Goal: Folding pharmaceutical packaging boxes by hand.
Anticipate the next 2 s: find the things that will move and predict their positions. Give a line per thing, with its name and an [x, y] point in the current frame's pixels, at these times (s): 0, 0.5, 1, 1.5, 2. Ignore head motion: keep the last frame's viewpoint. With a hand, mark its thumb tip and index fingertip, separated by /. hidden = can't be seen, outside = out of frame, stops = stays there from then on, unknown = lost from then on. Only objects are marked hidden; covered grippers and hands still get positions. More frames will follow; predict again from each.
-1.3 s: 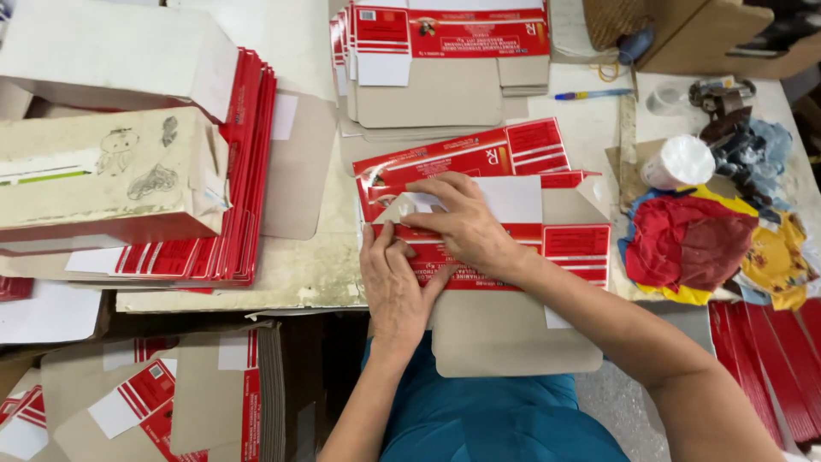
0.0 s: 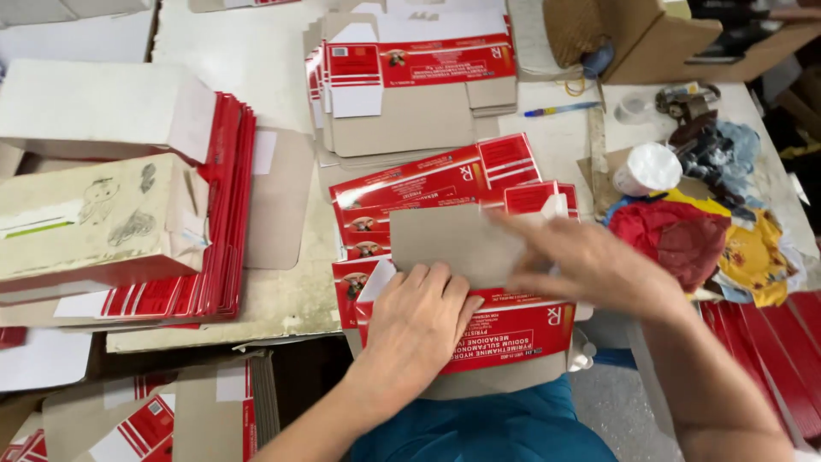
red and white printed flat carton: [464, 305] [473, 310] [462, 296] [454, 286] [454, 286]
red and white printed flat carton: [418, 71] [418, 71] [418, 71] [422, 70] [415, 46]
left hand: [482, 302]/[461, 295] [512, 279]/[490, 271] [427, 260]/[412, 244] [472, 269]/[448, 214] [468, 267]/[442, 215]
right hand: [507, 286]/[492, 194] [474, 252]/[428, 185] [515, 226]/[516, 179] [411, 166]/[379, 82] [410, 103]/[373, 67]

